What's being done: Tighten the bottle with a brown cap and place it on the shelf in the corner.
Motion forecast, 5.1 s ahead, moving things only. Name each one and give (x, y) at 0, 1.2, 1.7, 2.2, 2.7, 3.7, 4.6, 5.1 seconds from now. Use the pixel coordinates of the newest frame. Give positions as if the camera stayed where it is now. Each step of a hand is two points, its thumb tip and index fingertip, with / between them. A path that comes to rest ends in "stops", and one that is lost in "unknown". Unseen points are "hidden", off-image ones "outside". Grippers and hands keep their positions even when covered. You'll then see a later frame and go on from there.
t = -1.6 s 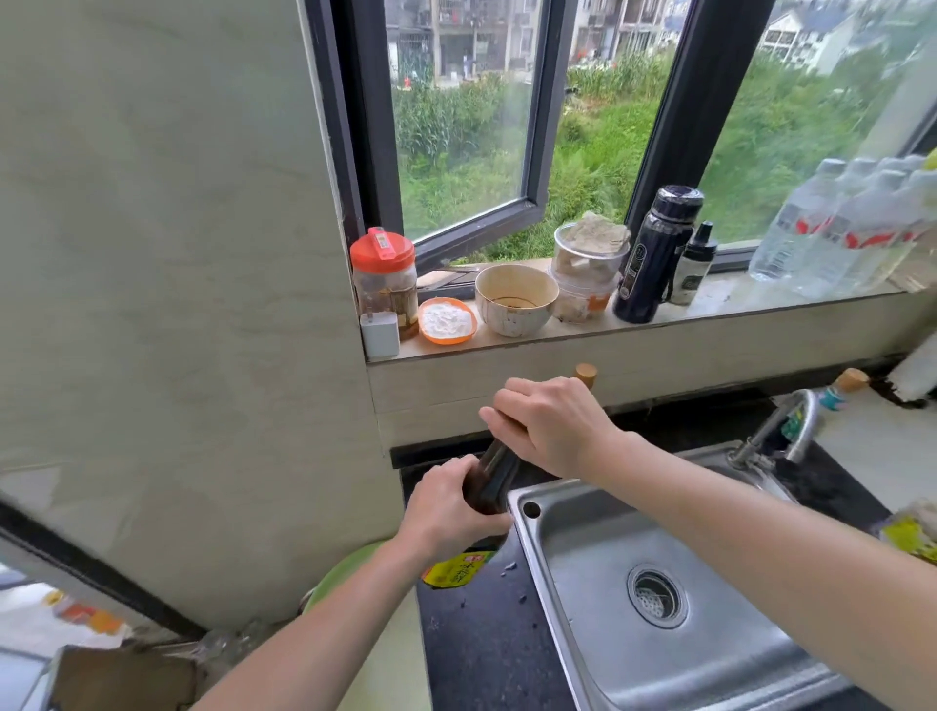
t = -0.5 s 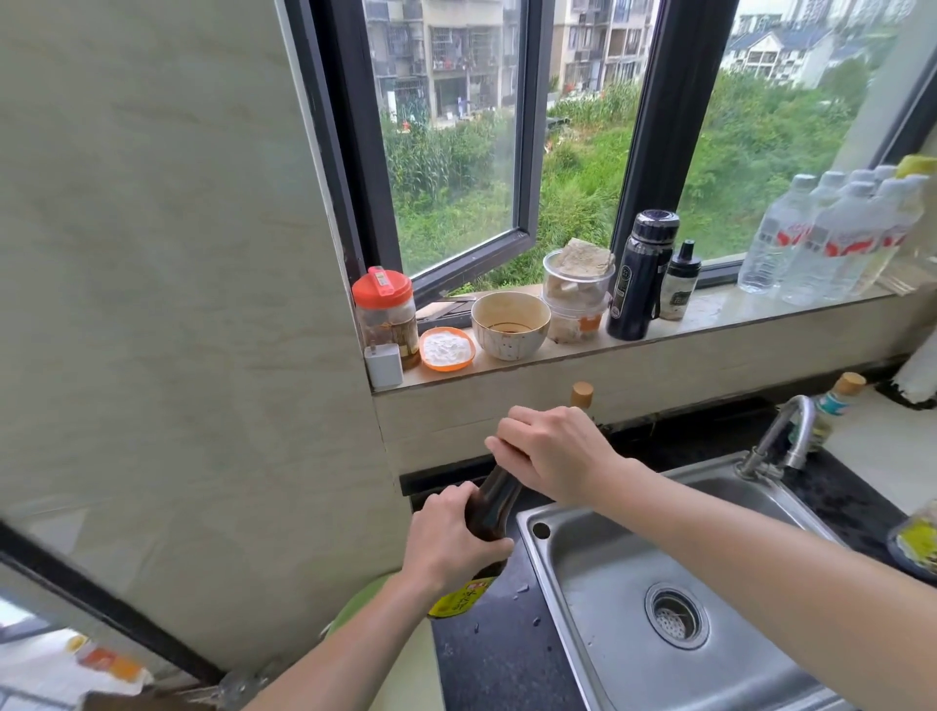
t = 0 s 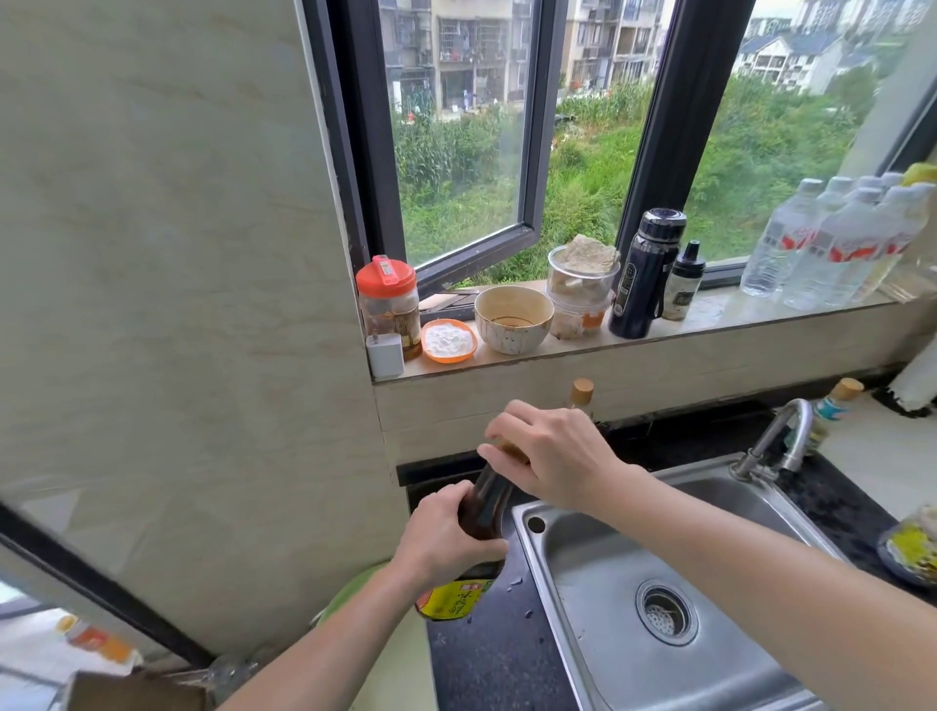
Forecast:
dark soy sauce bottle with brown cap: (476, 528) outside outside hidden hidden hidden hidden hidden
left hand: (509, 544)/(479, 521) outside/(718, 680) outside outside unknown
right hand: (480, 445)/(501, 445) (788, 601)/(799, 618) outside unknown

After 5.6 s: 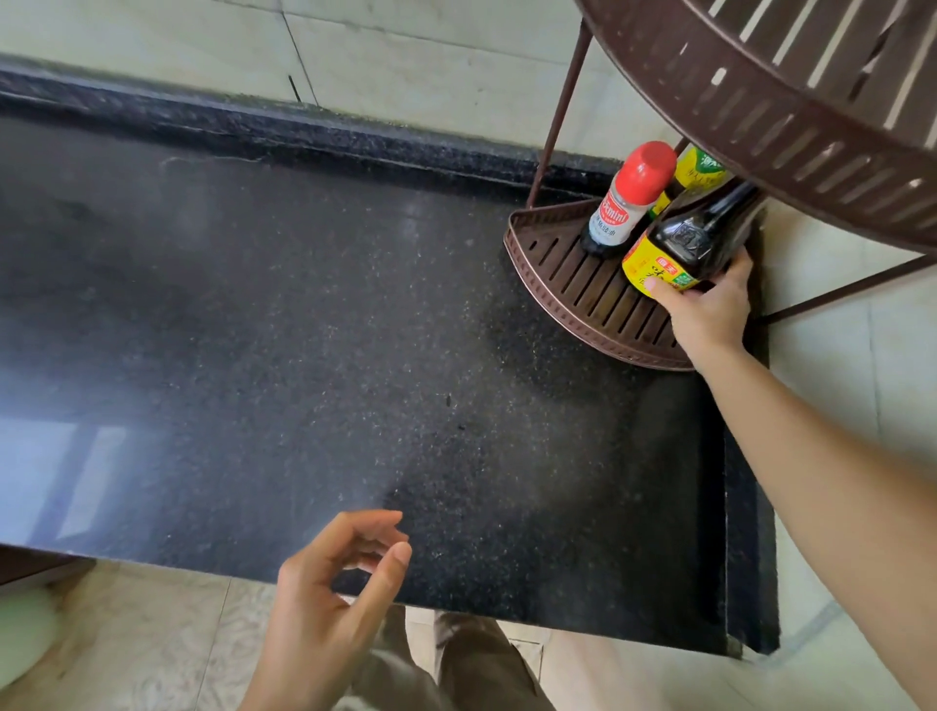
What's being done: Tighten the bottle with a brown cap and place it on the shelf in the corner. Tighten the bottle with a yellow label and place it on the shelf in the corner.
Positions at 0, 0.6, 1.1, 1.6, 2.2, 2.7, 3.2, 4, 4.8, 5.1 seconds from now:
dark soy sauce bottle with brown cap: (694, 237) (697, 238) (700, 238) (710, 254) (710, 254) hidden hidden hidden hidden hidden
left hand: (414, 546)/(406, 531) (392, 548)/(397, 529) (385, 563)/(388, 543) (367, 592)/(374, 575) outside unknown
right hand: (647, 286)/(721, 247) (653, 281)/(725, 242) (660, 297)/(712, 276) (646, 511)/(643, 490) (524, 608)/(518, 560) outside outside unknown

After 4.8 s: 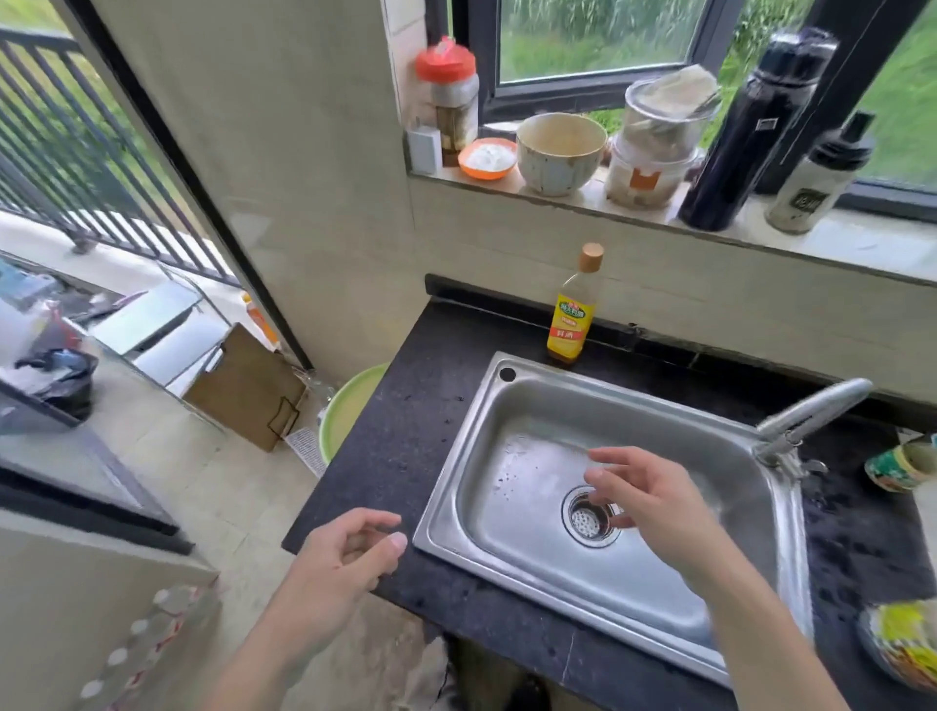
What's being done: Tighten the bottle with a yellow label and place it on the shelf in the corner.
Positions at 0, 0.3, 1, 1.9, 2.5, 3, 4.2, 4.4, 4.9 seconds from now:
clear cooking wine bottle with yellow label: (572, 312) (572, 312) (577, 306) (528, 301) (515, 339) (504, 326) (474, 318) (482, 322) (474, 326)
left hand: (408, 543)/(405, 528) (431, 401)/(435, 391) (424, 359)/(425, 354) (517, 341)/(510, 310) (512, 378)/(491, 353) (494, 363)/(484, 338) (477, 357)/(480, 324) (479, 362)/(482, 329) (474, 368)/(476, 334)
right hand: (587, 470)/(585, 457) (584, 393)/(582, 383) (545, 282)/(577, 276) (503, 257)/(527, 234) (561, 230)/(571, 246) (549, 214)/(552, 221) (463, 173)/(497, 198) (506, 175)/(523, 201) (490, 174)/(516, 210)

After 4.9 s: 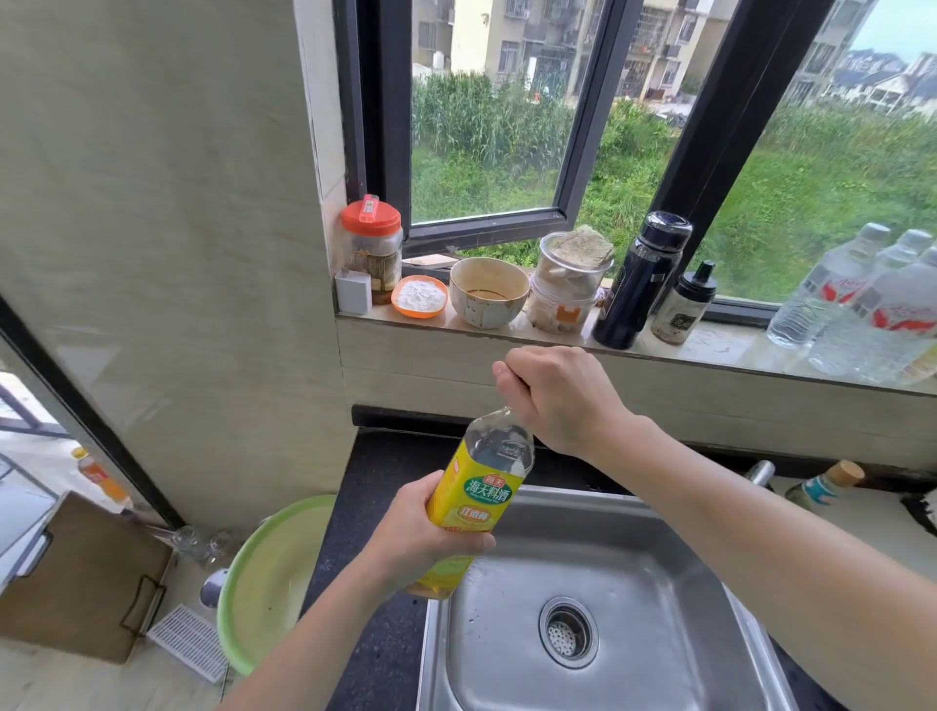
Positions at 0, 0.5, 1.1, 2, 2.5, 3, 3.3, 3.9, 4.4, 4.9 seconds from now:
clear cooking wine bottle with yellow label: (477, 493) (480, 493) (487, 495) (645, 661) outside hidden hidden hidden hidden hidden
left hand: (496, 546)/(484, 503) (497, 548)/(480, 505) (501, 548)/(484, 505) outside/(625, 663) outside unknown
right hand: (497, 357)/(530, 391) (498, 377)/(532, 407) (503, 372)/(536, 407) (736, 553)/(760, 593) outside unknown

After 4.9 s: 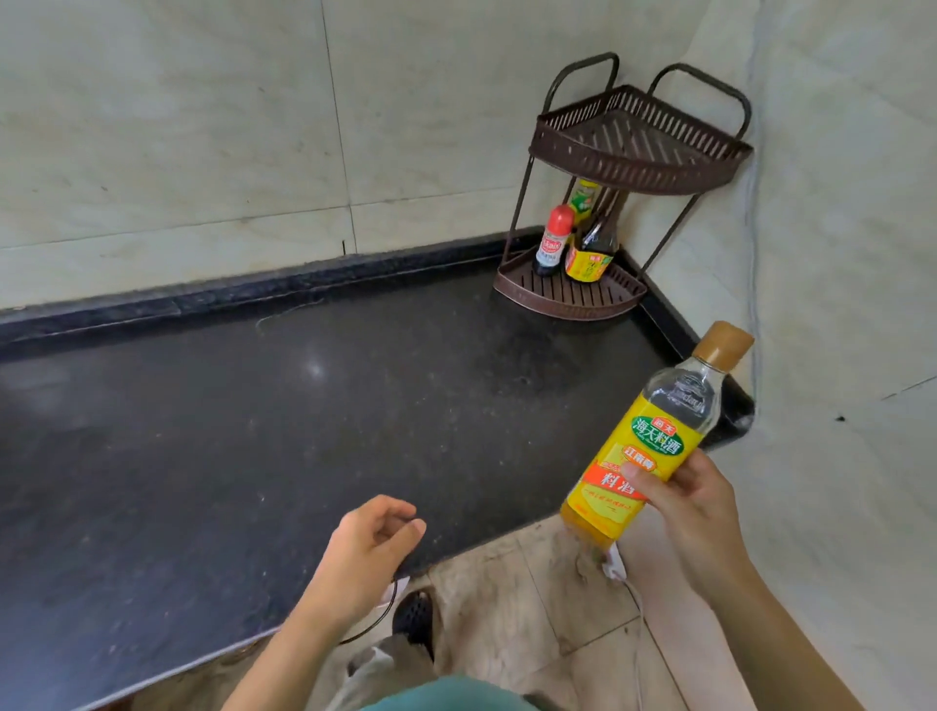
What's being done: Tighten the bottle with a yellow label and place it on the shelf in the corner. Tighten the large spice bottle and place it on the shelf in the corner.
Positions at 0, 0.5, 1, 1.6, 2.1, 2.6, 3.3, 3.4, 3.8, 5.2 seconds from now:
clear cooking wine bottle with yellow label: (651, 444) (663, 294) (638, 253) (631, 257) (631, 256) (631, 260) (628, 261) (628, 261) (628, 261) hidden
left hand: (419, 522)/(420, 517) (490, 426)/(490, 423) (580, 429)/(578, 425) (581, 431)/(579, 427) (577, 440)/(575, 435) (577, 435)/(576, 431) (498, 428)/(497, 421) (489, 437)/(489, 429) outside unknown
right hand: (626, 472)/(639, 445) (642, 312)/(662, 296) (633, 270)/(645, 251) (623, 268)/(637, 254) (632, 272)/(651, 256) (631, 272)/(647, 261) (647, 314)/(638, 309) (646, 313)/(635, 307) (632, 376)/(619, 370) outside

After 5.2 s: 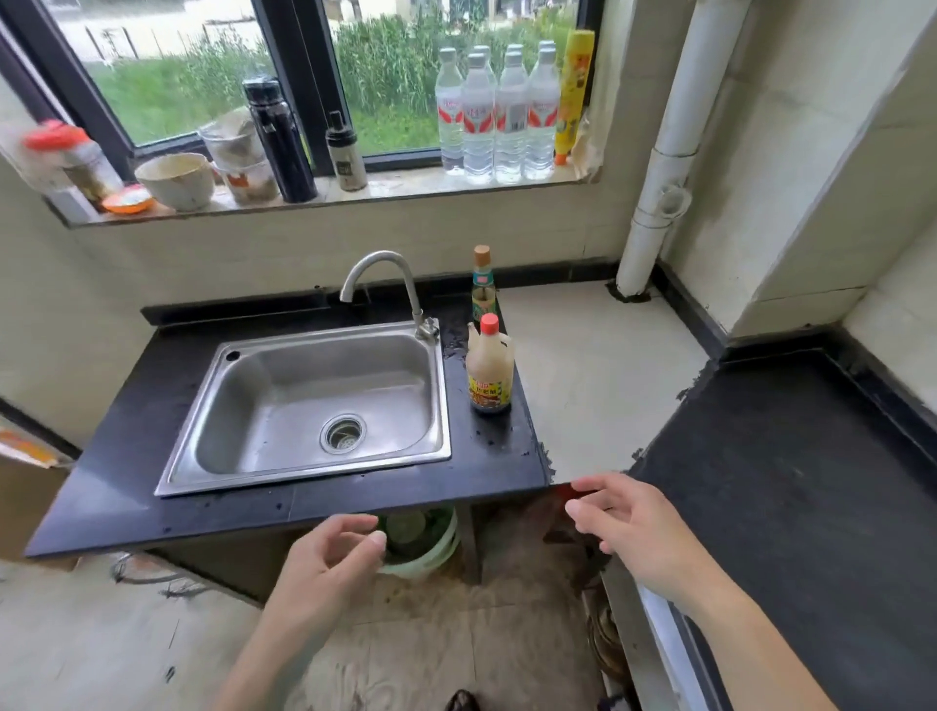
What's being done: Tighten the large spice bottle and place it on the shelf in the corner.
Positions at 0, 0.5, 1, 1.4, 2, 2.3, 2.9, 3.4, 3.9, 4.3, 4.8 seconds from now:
large plastic jug with red cap: (489, 368) (489, 368) (489, 368) (497, 361) (469, 284) (461, 306) (455, 310) (454, 307) (446, 304) (448, 312) (455, 315)
left hand: (393, 540)/(386, 532) (400, 419)/(404, 413) (404, 367)/(399, 370) (425, 322)/(425, 320) (469, 304)/(455, 258) (464, 318)/(442, 276) (457, 325)/(438, 283) (457, 323)/(438, 281) (451, 322)/(431, 278) (448, 334)/(437, 287) (459, 333)/(442, 291)
right hand: (567, 503)/(567, 486) (542, 370)/(543, 366) (474, 336)/(479, 320) (493, 309)/(503, 314) (456, 191)/(472, 208) (465, 216)/(478, 231) (464, 227)/(470, 239) (463, 219)/(470, 235) (452, 208)/(466, 233) (434, 216)/(464, 237) (454, 224)/(475, 242)

